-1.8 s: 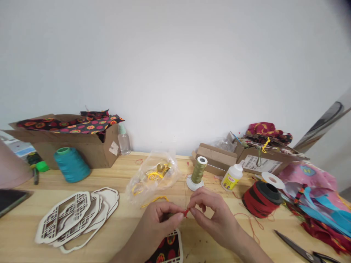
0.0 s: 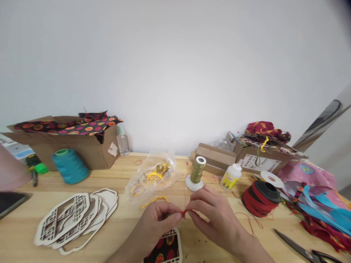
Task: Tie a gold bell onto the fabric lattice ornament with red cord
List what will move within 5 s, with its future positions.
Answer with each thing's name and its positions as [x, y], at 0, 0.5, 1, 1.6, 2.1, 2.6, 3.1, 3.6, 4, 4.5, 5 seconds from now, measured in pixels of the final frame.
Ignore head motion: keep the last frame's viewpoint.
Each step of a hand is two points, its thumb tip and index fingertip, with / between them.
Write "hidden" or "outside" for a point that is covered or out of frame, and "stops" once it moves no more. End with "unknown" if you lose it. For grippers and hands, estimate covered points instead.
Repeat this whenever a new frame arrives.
left hand: [185, 215]/[183, 219] [184, 212]/[184, 218] [181, 213]/[182, 217] [182, 212]/[183, 217] [184, 214]/[186, 218] [184, 210]/[181, 217] [182, 209]/[179, 216] [183, 211]/[181, 221] [180, 209]/[177, 221] [181, 211]/[176, 222] [180, 208]/[178, 220]
right hand: [193, 210]/[186, 213] [192, 210]/[188, 215] [191, 210]/[187, 215] [190, 210]/[184, 212] [192, 211]/[190, 217] [187, 206]/[188, 213] [187, 208]/[190, 213] [193, 204]/[195, 212] [190, 205]/[187, 209] [186, 207]/[187, 211] [187, 208]/[185, 205]

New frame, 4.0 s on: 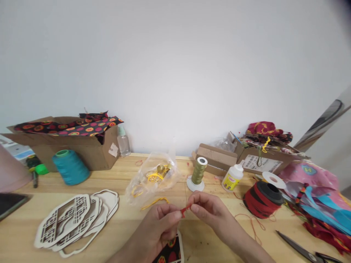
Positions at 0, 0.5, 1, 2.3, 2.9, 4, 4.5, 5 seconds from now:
left hand: [182, 211]/[179, 223] [183, 213]/[178, 223] [182, 210]/[179, 222] [186, 212]/[183, 218] [185, 214]/[186, 220] [183, 208]/[183, 213] [184, 211]/[184, 217] [183, 214]/[186, 219]
right hand: [192, 206]/[189, 211] [188, 209]/[189, 213] [188, 210]/[186, 206] [190, 202]/[188, 201] [188, 204]/[185, 201] [188, 215]/[186, 211] [191, 212]/[190, 217] [193, 211]/[191, 213]

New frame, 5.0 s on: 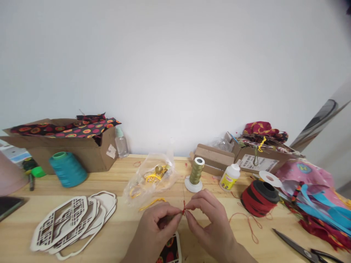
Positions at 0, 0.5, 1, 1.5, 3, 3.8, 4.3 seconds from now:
left hand: [180, 214]/[184, 219] [176, 215]/[180, 218] [180, 212]/[183, 216] [179, 209]/[182, 209] [182, 210]/[183, 216] [177, 206]/[180, 216] [179, 209]/[183, 211]
right hand: [190, 211]/[188, 213] [184, 211]/[183, 213] [184, 207]/[184, 210] [181, 211]/[179, 217] [186, 209]/[180, 211] [182, 214]/[181, 217] [182, 210]/[183, 216]

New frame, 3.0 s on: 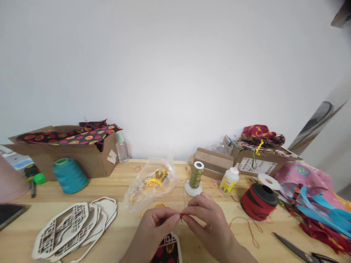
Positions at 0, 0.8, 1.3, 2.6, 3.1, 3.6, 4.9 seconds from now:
short red cord with gold bell: [182, 216] [180, 211] [181, 213] [186, 223] [183, 216] [183, 219] [181, 211]
left hand: [182, 215]/[184, 221] [178, 210]/[180, 221] [180, 214]/[183, 216] [183, 225]/[186, 235] [181, 221]/[184, 229] [181, 217]/[183, 224] [176, 217]/[180, 223]
right hand: [186, 214]/[180, 215] [182, 218]/[182, 222] [182, 214]/[183, 221] [186, 211]/[186, 220] [182, 214]/[183, 222] [185, 213]/[185, 221] [184, 215]/[180, 216]

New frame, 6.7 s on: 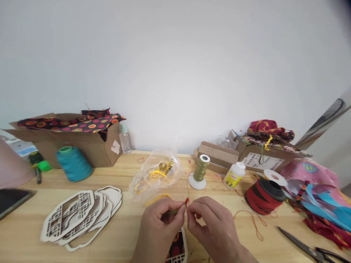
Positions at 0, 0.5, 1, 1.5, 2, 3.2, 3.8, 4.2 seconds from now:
left hand: [184, 208]/[186, 215] [185, 202]/[186, 211] [184, 200]/[182, 213] [186, 203]/[183, 213] [184, 202]/[181, 213] [185, 205]/[184, 216] stops
right hand: [193, 207]/[188, 215] [195, 208]/[189, 207] [198, 202]/[192, 203] [189, 210]/[188, 211] [186, 215]/[184, 214] [188, 209]/[186, 210] [192, 211]/[185, 210] [192, 208]/[188, 210]

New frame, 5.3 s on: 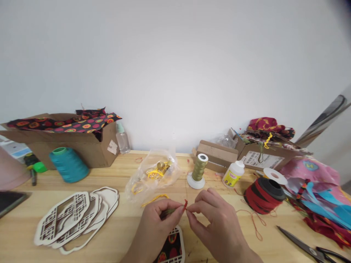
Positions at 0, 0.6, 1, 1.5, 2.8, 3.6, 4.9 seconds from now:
short red cord with gold bell: [185, 205] [186, 206] [186, 206] [186, 208] [184, 209] [187, 213] [183, 206]
left hand: [186, 207]/[187, 212] [185, 208]/[187, 213] [185, 208]/[187, 213] [184, 211]/[187, 218] [184, 211]/[185, 222] [187, 213]/[187, 220] [179, 205]/[172, 217]
right hand: [193, 209]/[189, 215] [192, 208]/[189, 216] [193, 207]/[190, 215] [192, 209]/[190, 216] [190, 210]/[181, 212] [195, 213]/[188, 217] [191, 222]/[186, 224]

